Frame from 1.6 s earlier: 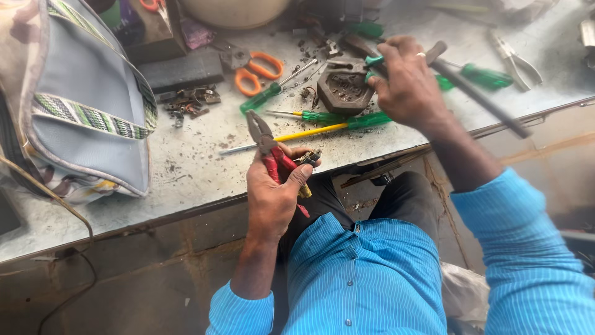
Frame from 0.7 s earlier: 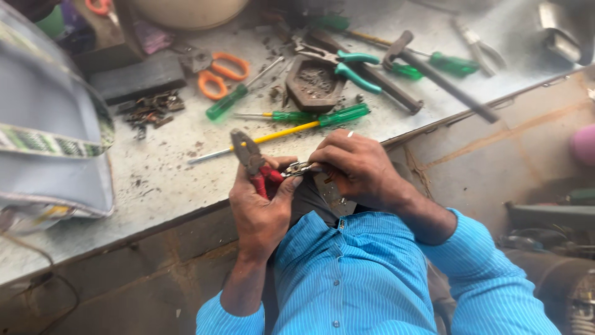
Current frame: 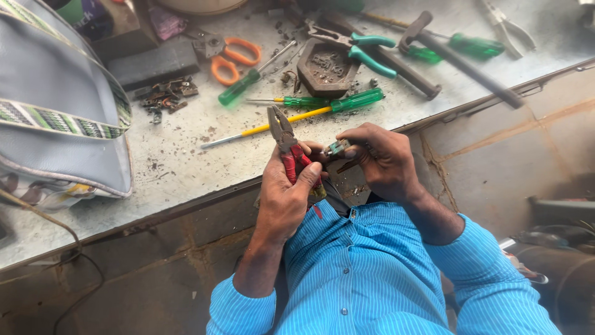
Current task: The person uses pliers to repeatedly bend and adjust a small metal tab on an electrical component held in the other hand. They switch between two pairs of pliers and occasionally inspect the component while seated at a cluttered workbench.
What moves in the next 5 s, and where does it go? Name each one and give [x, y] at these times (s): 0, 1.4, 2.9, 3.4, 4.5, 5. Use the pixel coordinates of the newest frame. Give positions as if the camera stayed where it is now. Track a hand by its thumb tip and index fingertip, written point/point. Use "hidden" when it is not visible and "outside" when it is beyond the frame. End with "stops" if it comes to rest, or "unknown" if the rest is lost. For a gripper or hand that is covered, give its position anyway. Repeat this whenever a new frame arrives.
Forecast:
red-handled combination pliers: [289, 152] [358, 178] [365, 175] [363, 181] [340, 165] [355, 151]
small metal electrical component: [335, 150] [382, 145] [383, 147] [383, 154] [370, 128] [381, 121]
left hand: [318, 164]/[311, 154] [367, 194]/[368, 177] [364, 199]/[371, 188] [366, 195]/[373, 187] [354, 164]/[363, 149] [351, 158]/[361, 135]
right hand: [344, 149]/[342, 136] [385, 160]/[395, 145] [393, 162]/[403, 150] [392, 168]/[402, 156] [392, 159]/[394, 132] [410, 125]/[396, 114]

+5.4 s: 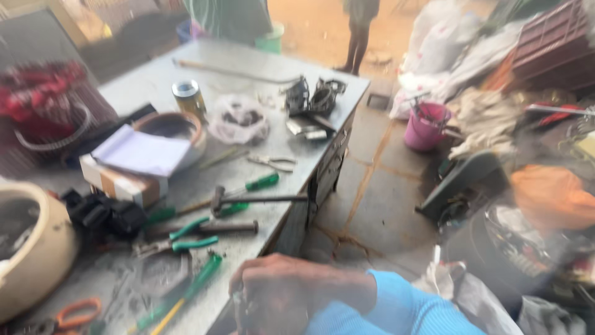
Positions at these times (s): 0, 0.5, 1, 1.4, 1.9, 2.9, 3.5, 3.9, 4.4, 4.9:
teal-handled needle-nose pliers: [174, 241] [174, 241] [174, 241] [174, 241] [174, 241] [174, 241] [168, 256] [185, 230] outside outside
small metal electrical component: [239, 300] [232, 307] [237, 314] [234, 314] [231, 325] [197, 326] outside outside outside outside
left hand: [250, 328]/[255, 310] outside/[257, 318] outside/[257, 324] outside/[252, 325] outside outside outside outside outside outside
right hand: [253, 300]/[244, 295] [234, 297]/[221, 299] [251, 321]/[235, 309] [245, 324]/[231, 309] outside/[223, 307] [237, 269]/[231, 253] [182, 270]/[188, 251] [195, 247]/[194, 244] outside outside

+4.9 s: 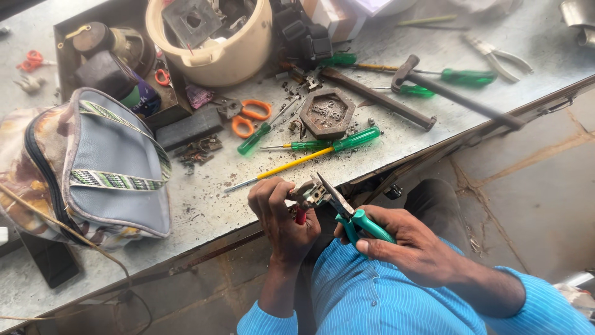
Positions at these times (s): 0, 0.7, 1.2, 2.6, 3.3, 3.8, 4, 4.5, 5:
red-handled combination pliers: [300, 208] [296, 222] [296, 221] [368, 244] [324, 198] [324, 198] [324, 197] [319, 202] [304, 202]
teal-handled needle-nose pliers: [350, 217] [354, 239] [356, 233] [411, 168] [387, 100] [376, 113] stops
small metal electrical component: [314, 194] [324, 219] [326, 215] [385, 206] [320, 164] [322, 162] [321, 163] [317, 165] [305, 166]
left hand: [305, 201]/[292, 184] [314, 211]/[291, 199] [303, 200]/[292, 196] [360, 278]/[385, 253] [338, 226]/[342, 200] [339, 218]/[335, 200] [337, 219]/[332, 198] [332, 219]/[325, 199] [321, 221]/[316, 196]
right hand: [359, 246]/[341, 235] [351, 267]/[340, 264] [353, 259]/[335, 250] [415, 149]/[413, 148] [378, 112]/[395, 83] [338, 164]/[341, 159] [335, 167]/[337, 162] [333, 171]/[337, 164] [332, 175]/[327, 164]

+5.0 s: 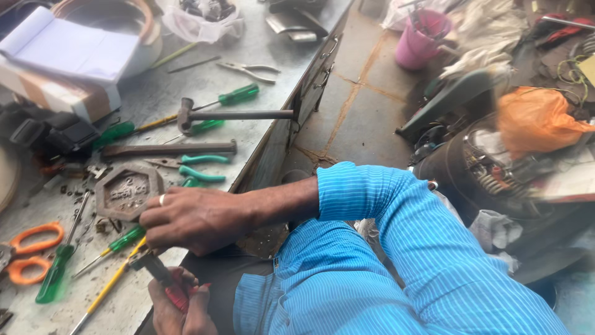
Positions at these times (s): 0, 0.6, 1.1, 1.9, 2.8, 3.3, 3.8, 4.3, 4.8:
red-handled combination pliers: [172, 288] [169, 281] [186, 272] [186, 265] [194, 263] [191, 264] [169, 276] [172, 271] [172, 283]
teal-handled needle-nose pliers: [183, 166] [183, 166] [183, 166] [183, 166] [183, 166] [183, 166] [183, 166] [188, 163] [240, 209]
small metal electrical component: [141, 259] [134, 258] [160, 242] [158, 222] [162, 237] [163, 235] [139, 248] [145, 242] [152, 250]
left hand: [203, 291]/[181, 273] [201, 289]/[178, 266] [208, 278]/[185, 258] [212, 273]/[190, 245] [218, 271]/[207, 246] [218, 271]/[203, 245] [204, 262]/[190, 260] [204, 260]/[189, 258] [199, 264]/[180, 267]
right hand: [172, 248]/[157, 244] [157, 254]/[149, 246] [178, 237]/[159, 237] [169, 222]/[168, 216] [170, 241]/[172, 233] [172, 235]/[176, 230] [203, 147]/[199, 139] [210, 174]/[212, 159] [234, 205]/[224, 198]

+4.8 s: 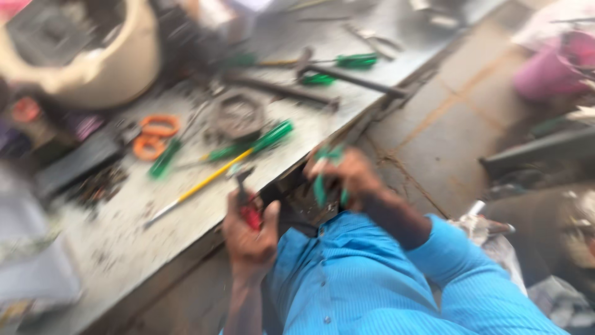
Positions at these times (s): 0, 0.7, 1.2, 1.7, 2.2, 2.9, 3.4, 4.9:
red-handled combination pliers: [248, 208] [232, 211] [234, 210] [236, 212] [240, 219] [270, 224] [266, 214] [259, 214]
teal-handled needle-nose pliers: [327, 170] [304, 186] [283, 204] [285, 202] [288, 212] [310, 165] [303, 174] [296, 190]
small metal electrical component: [242, 174] [222, 179] [234, 182] [249, 188] [251, 198] [278, 184] [263, 178] [249, 180]
left hand: [274, 202]/[258, 198] [258, 201]/[239, 198] [246, 199]/[231, 191] [237, 204]/[229, 192] [246, 209]/[237, 202] [279, 247]/[294, 228] [283, 238]/[289, 215] [284, 222]/[275, 209]
right hand: [320, 164]/[311, 155] [304, 209]/[290, 198] [290, 227]/[272, 214] [291, 227]/[275, 216] [288, 238]/[281, 232] [313, 144]/[310, 144] [305, 181]/[288, 143] [292, 201]/[284, 163]

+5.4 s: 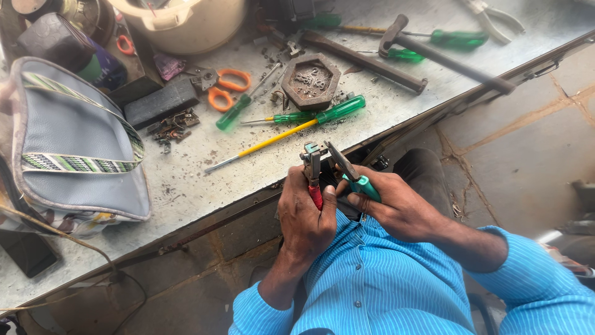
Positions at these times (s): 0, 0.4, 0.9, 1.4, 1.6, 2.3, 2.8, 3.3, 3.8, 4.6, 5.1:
red-handled combination pliers: [314, 185] [304, 187] [308, 195] [315, 201] [321, 206] [327, 203] [304, 193] [302, 194] [306, 198] [334, 223] [302, 204]
teal-handled needle-nose pliers: [356, 181] [359, 190] [351, 198] [356, 175] [375, 157] [386, 150] [353, 190] [354, 195] [357, 201] [401, 145] [369, 152]
small metal electrical component: [312, 151] [319, 161] [310, 170] [309, 160] [326, 163] [335, 164] [306, 160] [311, 165] [309, 170] [356, 191] [298, 168]
left hand: [327, 185]/[318, 178] [309, 188]/[302, 169] [315, 191]/[311, 180] [339, 224]/[333, 203] [335, 239]/[341, 213] [339, 237]/[346, 212] [316, 195]/[307, 186] [310, 196]/[305, 177] [313, 197]/[307, 185] [327, 261]/[345, 240] [324, 230]/[323, 207]
right hand: [346, 198]/[335, 186] [355, 211]/[337, 194] [339, 216]/[340, 212] [357, 175]/[353, 166] [380, 143]/[377, 138] [377, 124]/[376, 111] [347, 212]/[328, 176] [349, 218]/[328, 188] [346, 222]/[335, 205] [399, 124]/[399, 122] [367, 154]/[369, 119]

